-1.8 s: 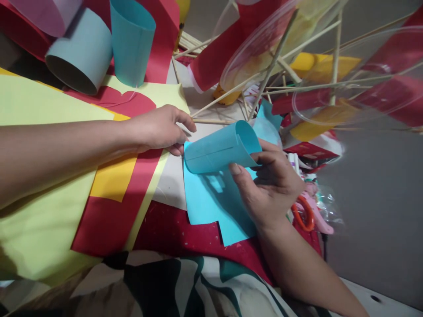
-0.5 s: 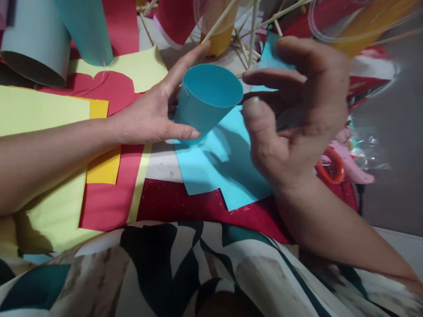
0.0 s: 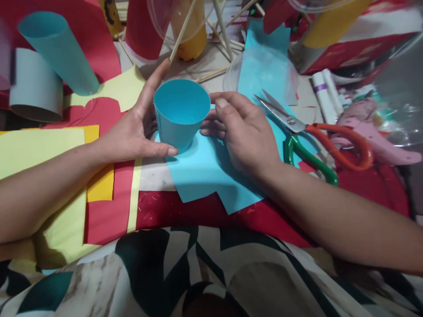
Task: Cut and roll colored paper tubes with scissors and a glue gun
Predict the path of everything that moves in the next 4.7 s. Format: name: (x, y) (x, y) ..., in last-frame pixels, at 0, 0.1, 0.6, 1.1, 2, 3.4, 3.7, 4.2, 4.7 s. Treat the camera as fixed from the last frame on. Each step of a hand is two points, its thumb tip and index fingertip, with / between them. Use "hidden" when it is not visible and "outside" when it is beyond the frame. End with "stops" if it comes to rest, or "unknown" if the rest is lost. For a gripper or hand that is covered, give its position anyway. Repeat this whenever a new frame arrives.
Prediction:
light blue paper tube: (180, 114) (180, 114) (180, 114) (180, 114) (180, 114) (180, 114) (180, 114) (180, 114) (203, 112)
left hand: (183, 156)/(176, 59) (184, 156)/(176, 58) (163, 149)/(174, 79) (151, 138)/(171, 86) (150, 147)/(170, 85) (161, 155)/(165, 79) (163, 158)/(163, 75) (123, 142)/(135, 73) unknown
right hand: (212, 100)/(200, 103) (210, 101)/(198, 105) (188, 140)/(215, 53) (180, 146)/(181, 86) unknown

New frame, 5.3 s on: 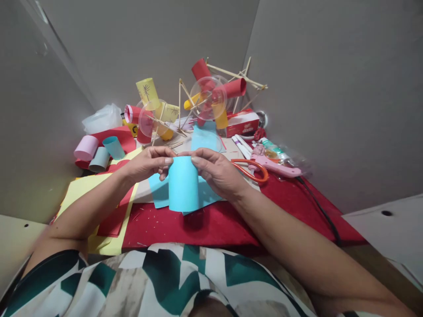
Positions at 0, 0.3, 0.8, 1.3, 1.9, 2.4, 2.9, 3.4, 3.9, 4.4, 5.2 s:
light blue paper tube: (184, 184) (197, 164) (199, 149) (178, 161) (181, 183) (200, 159) (199, 158) (199, 155) (181, 161) stops
left hand: (175, 161)/(175, 160) (164, 159)/(166, 151) (170, 177)/(182, 163) (171, 159)/(165, 159) (178, 166)/(182, 163) (169, 147)/(154, 152) (163, 156)/(161, 161) (172, 146)/(173, 143) (179, 164)/(180, 151) (183, 175)/(186, 159) (181, 168)/(184, 157)
right hand: (189, 158)/(190, 162) (201, 145)/(200, 150) (201, 140)/(197, 153) (205, 143)/(205, 145) (184, 165)/(189, 165) (208, 144)/(214, 146) (208, 144)/(216, 146) (208, 144)/(213, 146) (173, 174)/(167, 167) (171, 180)/(168, 182) unknown

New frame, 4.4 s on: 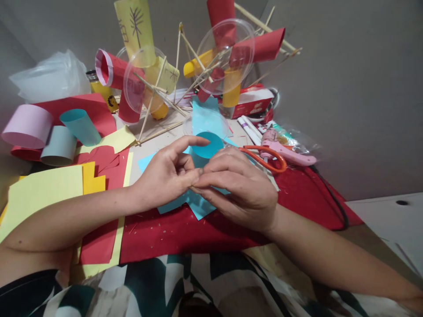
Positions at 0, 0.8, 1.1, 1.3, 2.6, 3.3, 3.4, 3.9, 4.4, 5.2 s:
light blue paper tube: (206, 150) (206, 154) (205, 154) (205, 154) (199, 166) (194, 156) (195, 164) (197, 141) (192, 144) (189, 144)
left hand: (210, 176)/(212, 150) (211, 166)/(208, 146) (176, 115)/(174, 111) (197, 156)/(201, 138) (203, 150)/(187, 154) (199, 163)/(199, 142) (198, 153)/(198, 115) (209, 171)/(198, 118) (197, 169)/(194, 125) (206, 166)/(194, 131)

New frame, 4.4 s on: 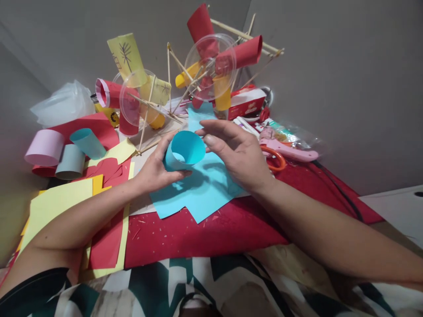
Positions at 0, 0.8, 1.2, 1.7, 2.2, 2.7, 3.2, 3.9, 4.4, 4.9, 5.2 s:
light blue paper tube: (184, 151) (181, 152) (186, 158) (187, 187) (187, 175) (188, 176) (189, 175) (189, 174) (188, 175) (188, 164) (190, 173)
left hand: (191, 174)/(184, 135) (196, 171)/(186, 139) (191, 165)/(185, 128) (192, 171)/(191, 142) (194, 170)/(188, 144) (196, 175)/(183, 158) (196, 174)/(185, 158) (196, 171)/(186, 165) (199, 171)/(185, 163) (188, 156)/(178, 137) (181, 145)/(171, 131)
right hand: (201, 139)/(198, 126) (197, 154)/(194, 136) (191, 157)/(200, 158) (194, 163)/(198, 165) (189, 168)/(190, 153) (191, 165)/(189, 160) (190, 165)/(187, 159) (190, 166)/(191, 159) (191, 170)/(189, 163) (195, 161)/(195, 150) (201, 152)/(199, 136)

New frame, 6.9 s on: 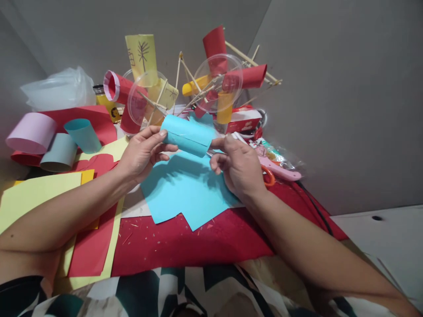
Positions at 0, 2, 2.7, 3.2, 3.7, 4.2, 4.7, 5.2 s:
light blue paper tube: (188, 137) (176, 133) (185, 139) (214, 142) (194, 171) (185, 174) (192, 174) (178, 177)
left hand: (172, 133)/(165, 134) (164, 133)/(164, 138) (169, 136)/(169, 141) (193, 163)/(187, 164) (185, 154)/(184, 131) (189, 181)/(189, 161) (188, 159)/(175, 154) (180, 153)/(170, 153)
right hand: (223, 133)/(214, 150) (190, 231)/(203, 233) (211, 149)/(207, 152) (235, 139)/(228, 139) (204, 166)/(204, 165) (195, 181)/(195, 179) (223, 139)/(218, 144) (203, 160)/(193, 162)

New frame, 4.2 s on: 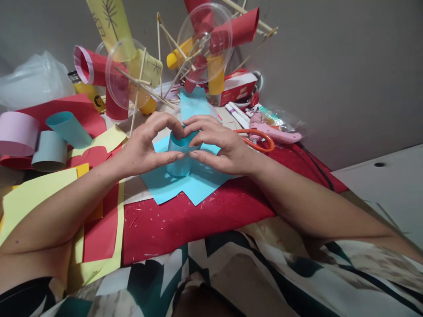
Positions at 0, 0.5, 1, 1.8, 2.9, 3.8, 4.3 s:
light blue paper tube: (179, 153) (186, 150) (172, 156) (179, 115) (178, 162) (179, 162) (184, 154)
left hand: (184, 157)/(180, 137) (178, 134)/(165, 131) (170, 130)/(160, 132) (155, 114)/(152, 118) (154, 108)/(158, 109) (165, 125)/(172, 127) (175, 131)/(170, 117)
right hand: (189, 157)/(189, 155) (212, 106)/(209, 113) (193, 132)/(184, 138) (193, 135)/(196, 120) unknown

